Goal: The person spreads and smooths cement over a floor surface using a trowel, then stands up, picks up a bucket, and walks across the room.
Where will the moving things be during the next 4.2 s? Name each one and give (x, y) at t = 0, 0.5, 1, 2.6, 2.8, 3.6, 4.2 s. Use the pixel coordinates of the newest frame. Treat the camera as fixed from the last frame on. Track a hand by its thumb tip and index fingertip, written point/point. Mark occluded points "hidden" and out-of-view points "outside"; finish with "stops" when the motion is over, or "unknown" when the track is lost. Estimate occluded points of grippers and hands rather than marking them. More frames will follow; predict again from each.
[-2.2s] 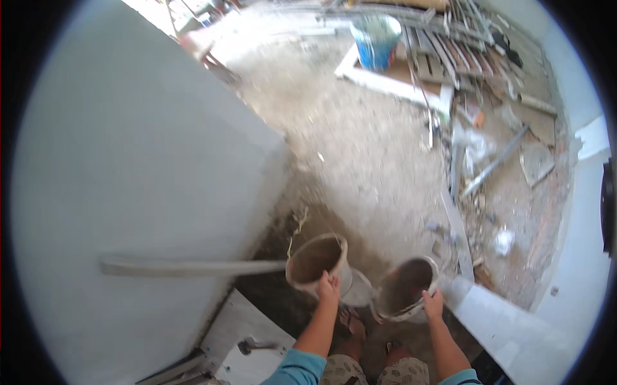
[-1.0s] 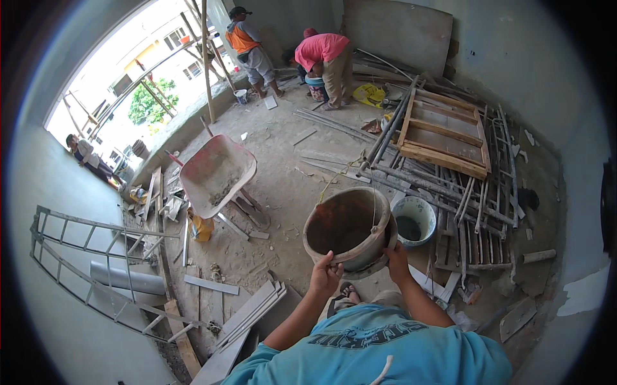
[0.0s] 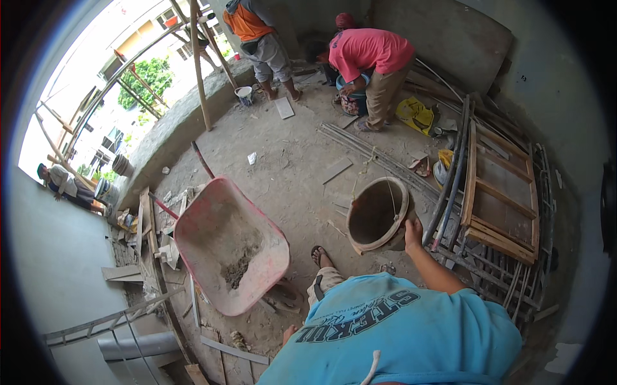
cement-stained bucket with string on handle: (378, 213) (407, 223) (397, 209) (320, 257) (315, 255) (329, 243) (341, 225)
cement-stained bucket: (386, 241) (406, 242) (396, 221) (301, 251) (296, 248) (314, 238) (324, 227)
left hand: (289, 320)/(294, 323) (231, 240)/(236, 244) (262, 222)/(266, 228) (258, 143)/(259, 149) (260, 141)/(261, 146) (246, 154)/(246, 159) (240, 165)/(240, 171)
right hand: (405, 219)/(405, 221) (416, 221)/(435, 232) (400, 219)/(408, 216) (312, 271)/(306, 271) (305, 268)/(301, 269) (327, 257)/(323, 260) (342, 239)/(341, 245)

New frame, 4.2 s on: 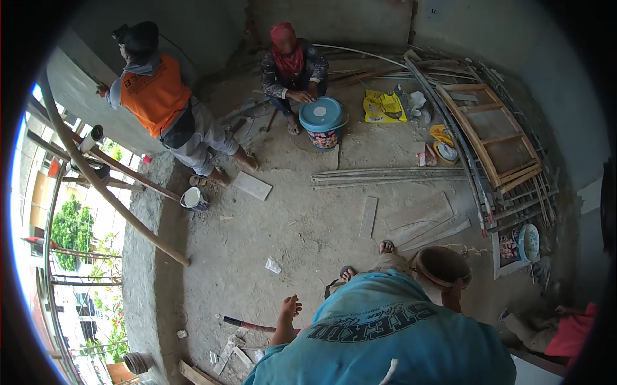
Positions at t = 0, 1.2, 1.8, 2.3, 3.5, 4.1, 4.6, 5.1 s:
cement-stained bucket with string on handle: (443, 267) (453, 291) (453, 320) (458, 324) (474, 272) (455, 267) (441, 251) (432, 232)
cement-stained bucket: (430, 279) (434, 307) (434, 324) (448, 322) hidden hidden hidden (425, 250)
left hand: (295, 294)/(299, 299) (295, 269)/(296, 274) (364, 221)/(359, 227) (382, 240)/(376, 246) (368, 256)/(367, 262) (301, 265)/(303, 269) (304, 270)/(306, 275) (294, 274)/(296, 279)
right hand: (461, 278)/(453, 280) (465, 305)/(458, 315) (454, 333)/(445, 332) (455, 341)/(447, 339) (476, 287)/(470, 290) (467, 282)/(458, 288) (459, 261)/(456, 263) (450, 241)/(445, 246)

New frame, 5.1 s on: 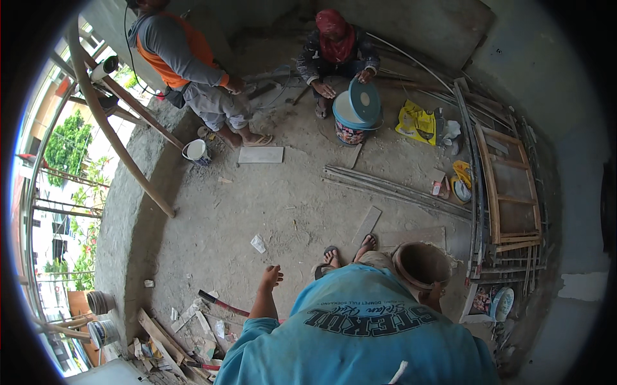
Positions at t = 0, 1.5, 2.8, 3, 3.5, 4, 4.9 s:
cement-stained bucket with string on handle: (422, 266) (417, 324) (418, 337) (428, 325) (425, 281) (417, 246) (412, 221)
cement-stained bucket: (410, 280) (395, 327) (407, 335) (415, 324) hidden hidden (402, 245)
left hand: (279, 265)/(280, 269) (317, 221)/(313, 224) (361, 248)/(355, 252) (336, 263)/(330, 266) (310, 264)/(310, 265) (279, 261)/(281, 266) (312, 305)/(310, 306)
right hand: (435, 280)/(429, 283) (418, 336)/(409, 337) (418, 348)/(414, 349) (427, 338)/(422, 339) (423, 300)/(423, 296) (416, 272)/(422, 260) (427, 235)/(424, 242)

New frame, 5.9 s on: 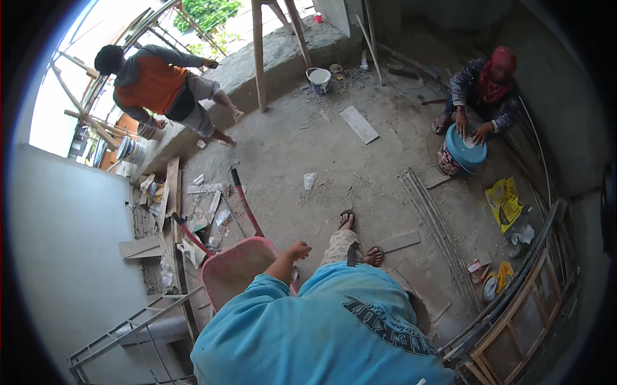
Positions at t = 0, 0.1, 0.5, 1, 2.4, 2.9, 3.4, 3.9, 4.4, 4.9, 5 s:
cement-stained bucket with string on handle: (417, 310) (425, 301) (445, 262) (424, 263) (428, 278) (422, 240) (421, 255) (415, 345) (426, 291) (424, 242) (424, 243)
cement-stained bucket: (423, 272) (425, 272) (429, 269) (406, 256) hidden (384, 234) (391, 248) (400, 342) (406, 282) (395, 220) (394, 222)
left hand: (312, 249)/(309, 250) (316, 245)/(314, 247) (322, 245)/(320, 248) (179, 193)/(163, 191) (328, 184)/(328, 185) (394, 190)/(388, 203) (292, 138)/(301, 145) (291, 156)/(297, 162) (327, 195)/(324, 197) (393, 211)/(388, 219) (390, 213)/(385, 220)
right hand: (411, 336)/(410, 335) (420, 326)/(420, 325) (448, 281)/(443, 287) (427, 271)/(429, 269) (423, 291)/(417, 292) (425, 271)/(418, 272) (423, 273)/(419, 273) (410, 350)/(404, 350) (421, 306)/(414, 304) (422, 269)/(413, 269) (422, 268)/(413, 268)

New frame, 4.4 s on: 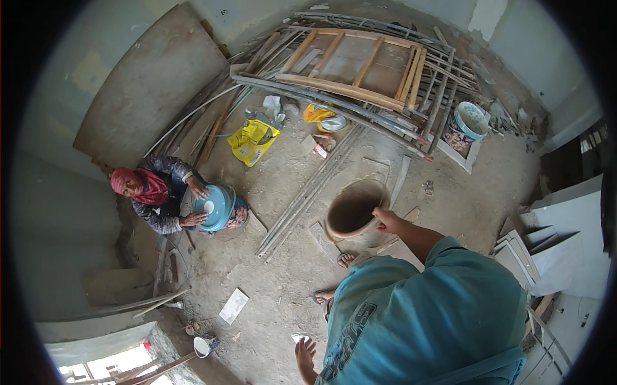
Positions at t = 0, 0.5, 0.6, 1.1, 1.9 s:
cement-stained bucket with string on handle: (357, 212) (307, 250) (308, 250) (307, 266) (300, 356)
cement-stained bucket: (355, 238) (295, 290) (298, 290) (328, 287) (308, 353)
left hand: (300, 341)/(303, 338) (289, 292)/(299, 290) (292, 293)/(300, 293) (301, 293)/(305, 293) (289, 382)/(292, 378)
right hand: (373, 212)/(375, 217) (332, 244)/(336, 251) (331, 244)/(335, 252) (346, 239)/(353, 247) (374, 217)/(376, 217)

